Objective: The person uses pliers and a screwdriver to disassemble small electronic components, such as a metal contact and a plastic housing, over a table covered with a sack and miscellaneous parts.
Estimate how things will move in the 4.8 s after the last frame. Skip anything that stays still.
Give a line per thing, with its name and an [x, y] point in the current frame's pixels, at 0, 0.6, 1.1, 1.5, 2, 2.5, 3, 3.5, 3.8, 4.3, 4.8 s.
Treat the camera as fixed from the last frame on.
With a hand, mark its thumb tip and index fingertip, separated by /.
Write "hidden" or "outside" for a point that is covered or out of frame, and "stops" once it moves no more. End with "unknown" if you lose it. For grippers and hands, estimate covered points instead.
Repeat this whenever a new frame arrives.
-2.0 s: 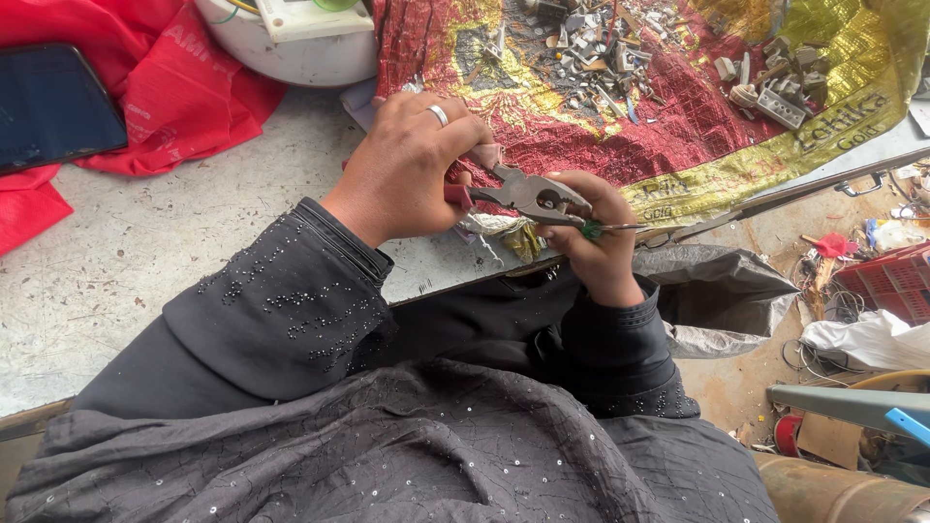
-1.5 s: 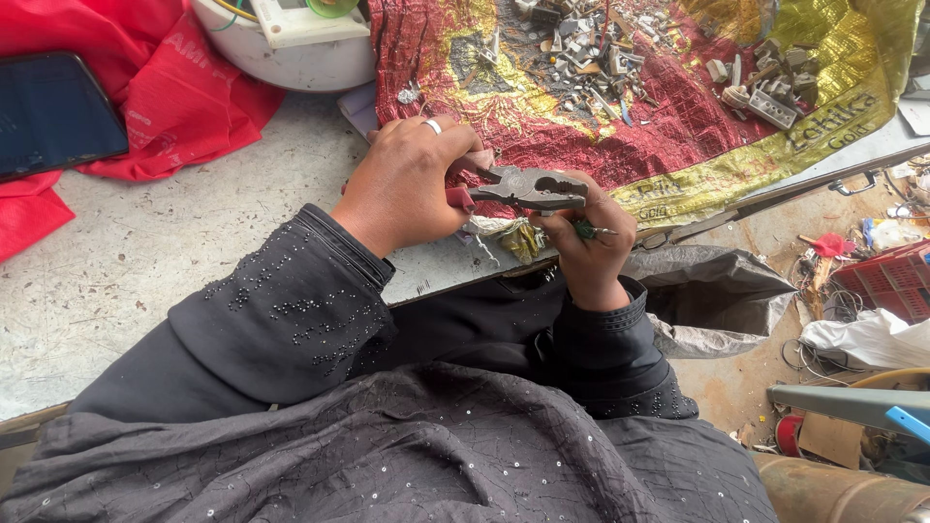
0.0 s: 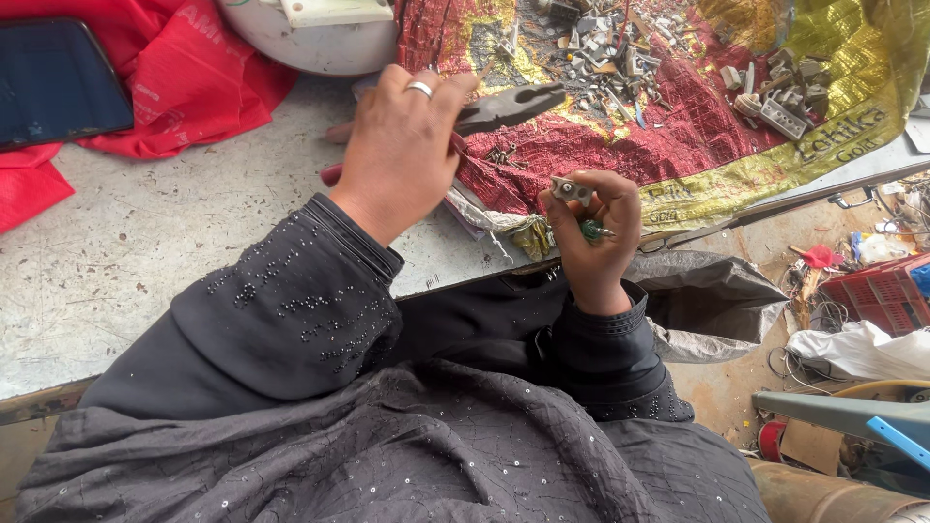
pliers with pink and red handles: [472, 118] [453, 120] [465, 89] [472, 114] [440, 102] [440, 131] [440, 131] [440, 131] [440, 131] [440, 131] [457, 151]
green-handled screwdriver: [594, 230] [588, 232] [623, 215] [639, 202] [631, 209] [603, 228] [601, 231] [595, 236] [614, 230] [563, 134] [608, 164]
small white plastic switch housing: [570, 190] [557, 198] [571, 170] [584, 169] [577, 169] [548, 195] [554, 197] [546, 201] [539, 177] [471, 70] [479, 150]
left hand: [451, 143]/[473, 74] [446, 140]/[449, 60] [460, 116]/[458, 68] [464, 130]/[470, 99] [444, 119]/[438, 78] [536, 206]/[551, 165] [542, 205]/[557, 184] [539, 193]/[543, 183] [523, 179]/[527, 167] [464, 85]/[459, 32] [389, 123]/[384, 106]
right hand: [549, 196]/[584, 176] [535, 209]/[567, 185] [588, 184]/[572, 170] [614, 178]/[583, 173] [591, 181]/[584, 163] [546, 209]/[557, 181] [543, 208]/[554, 180] [537, 215]/[552, 184] [557, 202]/[571, 167] [525, 131]/[587, 42] [428, 214]/[441, 175]

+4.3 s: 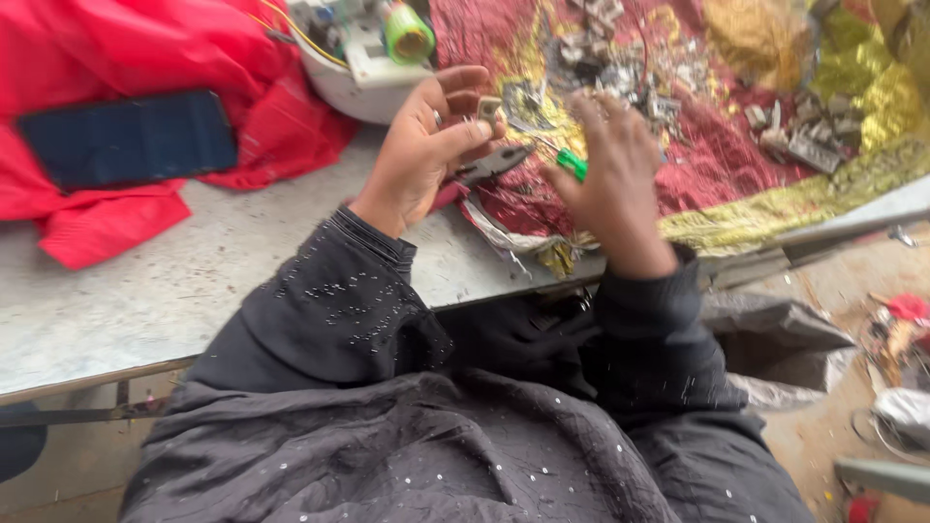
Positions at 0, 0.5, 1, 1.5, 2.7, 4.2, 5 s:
pliers with pink and red handles: [477, 170] [478, 178] [508, 220] [531, 325] [527, 384] [556, 400] [557, 377]
green-handled screwdriver: [564, 160] [641, 213] stops
small white plastic switch housing: [488, 112] [492, 175] [497, 242] [501, 313] [495, 322] [548, 382] [523, 325]
left hand: [481, 123]/[479, 83] [427, 157]/[423, 144] [466, 234]/[466, 222] [504, 322]/[509, 294] [488, 336]/[494, 295] [545, 371]/[555, 349] [518, 328]/[514, 301]
right hand: [539, 161]/[582, 84] [454, 231]/[465, 199] [488, 289]/[508, 248] [530, 356]/[532, 328] [522, 403]/[540, 385] [535, 411]/[538, 387] [556, 392]/[533, 356]

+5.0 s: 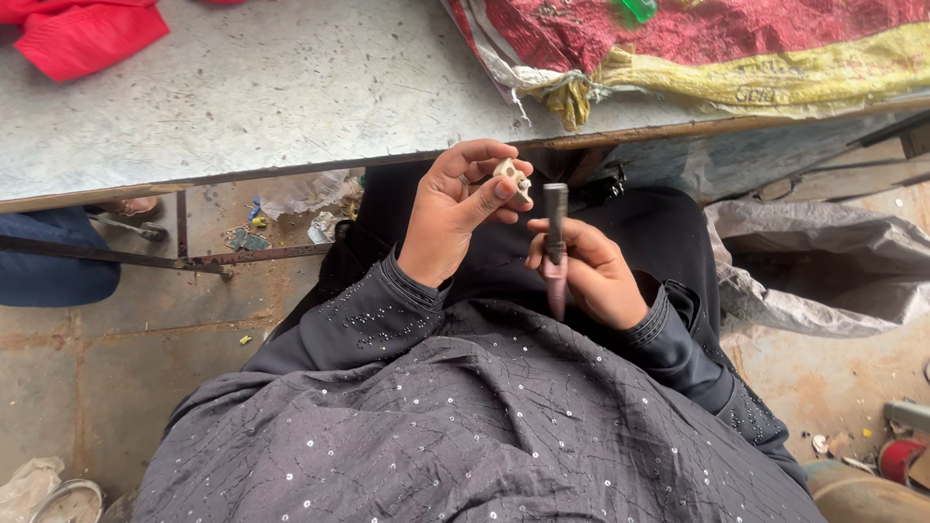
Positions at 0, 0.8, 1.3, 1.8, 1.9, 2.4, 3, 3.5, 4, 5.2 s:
pliers with pink and red handles: [555, 247] [540, 263] [543, 266] [540, 274] [540, 274] [540, 274] [540, 282] [556, 277] [539, 278] [536, 286]
small white plastic switch housing: [511, 179] [513, 216] [516, 233] [518, 240] [517, 240] [525, 236] [525, 251] [520, 231] [534, 247] [538, 251]
left hand: [501, 179]/[507, 151] [504, 223]/[517, 183] [508, 248]/[521, 217] [508, 252]/[526, 222] [505, 250]/[528, 218] [514, 243]/[536, 219] [510, 258]/[536, 237] [508, 243]/[531, 206] [518, 261]/[544, 227] [522, 260]/[546, 232]
right hand: [554, 264]/[535, 225] [554, 279]/[553, 225] [555, 280]/[563, 216] [554, 287]/[562, 219] [554, 288]/[564, 219] [551, 287]/[560, 215] [555, 295]/[557, 222] [553, 285]/[567, 207] [542, 287]/[552, 213] [549, 297]/[543, 257]

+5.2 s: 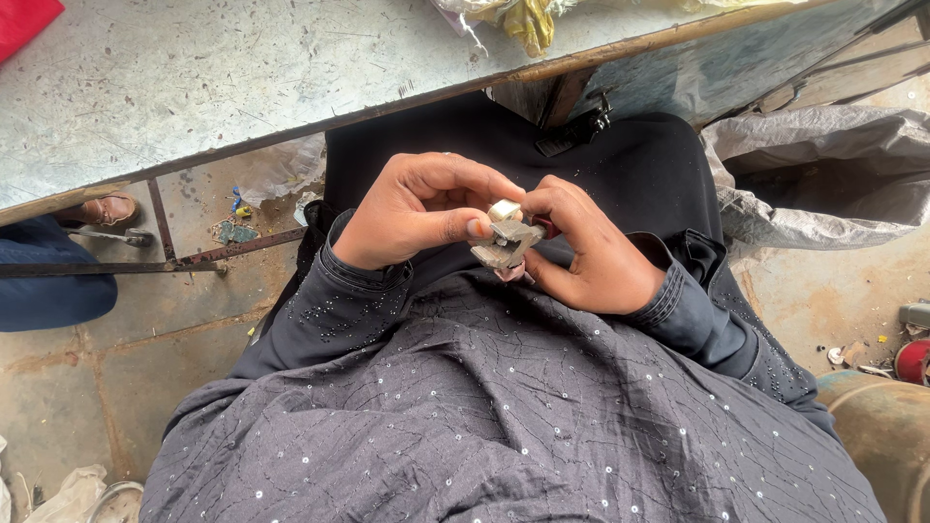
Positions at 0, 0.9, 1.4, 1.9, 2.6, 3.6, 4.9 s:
pliers with pink and red handles: [511, 248] [510, 248] [512, 235] [522, 236] [516, 252] [537, 234] [498, 228]
small white plastic switch housing: [504, 215] [500, 214] [498, 195] [494, 196] [481, 189] [471, 185] [458, 187]
left hand: [486, 228]/[511, 190] [486, 234]/[506, 193] [488, 214]/[505, 173] [485, 218]/[510, 174] [473, 202]/[495, 159] [463, 202]/[477, 152] [455, 216]/[475, 153]
right hand: [528, 258]/[515, 216] [531, 263]/[514, 210] [494, 271]/[511, 191] [523, 257]/[521, 214] [534, 257]/[504, 220] [517, 256]/[516, 174] [493, 258]/[497, 180]

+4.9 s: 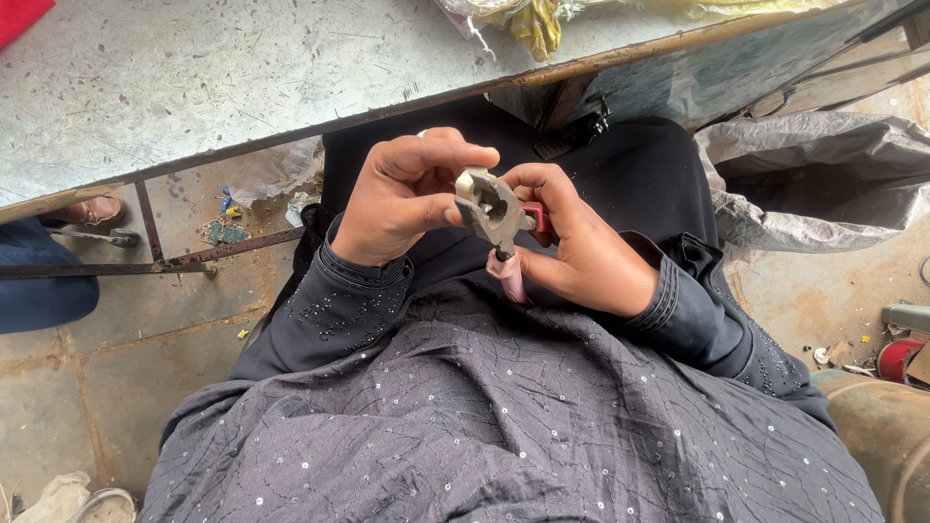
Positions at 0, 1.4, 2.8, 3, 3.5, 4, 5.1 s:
pliers with pink and red handles: [503, 230] [552, 215] [546, 210] [542, 211] [545, 212] [544, 210] [548, 201]
small white plastic switch housing: [469, 187] [523, 189] [516, 198] [511, 202] [521, 215] [520, 215] [520, 191]
left hand: [465, 218]/[487, 154] [526, 212]/[518, 164] [533, 223]/[515, 158] [530, 215]/[510, 176] [506, 189]/[518, 237] [501, 177]/[522, 241] [546, 242]/[530, 199]
right hand: [497, 260]/[504, 182] [522, 222]/[536, 188] [522, 242]/[518, 204] [518, 238]/[517, 207] [523, 231]/[518, 196] [518, 235]/[510, 204] [528, 237]/[521, 195]

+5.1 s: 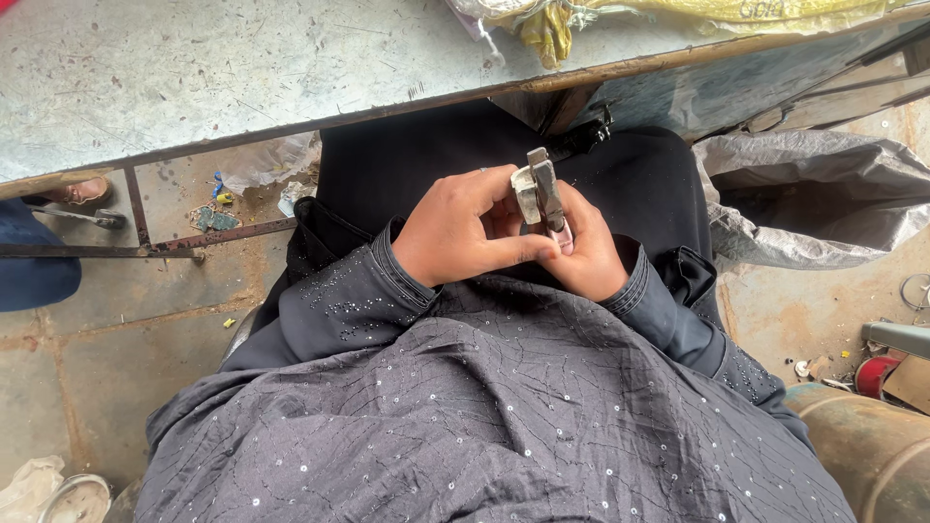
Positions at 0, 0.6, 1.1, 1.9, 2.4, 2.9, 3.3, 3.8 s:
pliers with pink and red handles: [551, 206] [545, 201] [534, 206] [529, 198] [525, 206] [539, 202] [541, 221] [551, 217]
small white plastic switch housing: [525, 195] [521, 199] [506, 200] [501, 188] [495, 192] [511, 182] stops
left hand: [550, 246]/[535, 203] [543, 221]/[528, 143] [524, 222]/[529, 151] [523, 210]/[529, 132] [515, 216]/[529, 157] [530, 217]/[532, 130] [523, 219]/[532, 145] [514, 217]/[534, 148]
right hand: [529, 241]/[524, 199] [528, 240]/[529, 206] [524, 246]/[525, 211] [523, 242]/[529, 200] [528, 251]/[529, 199] [527, 251]/[531, 198] [552, 245]/[535, 199] [549, 248]/[558, 191]

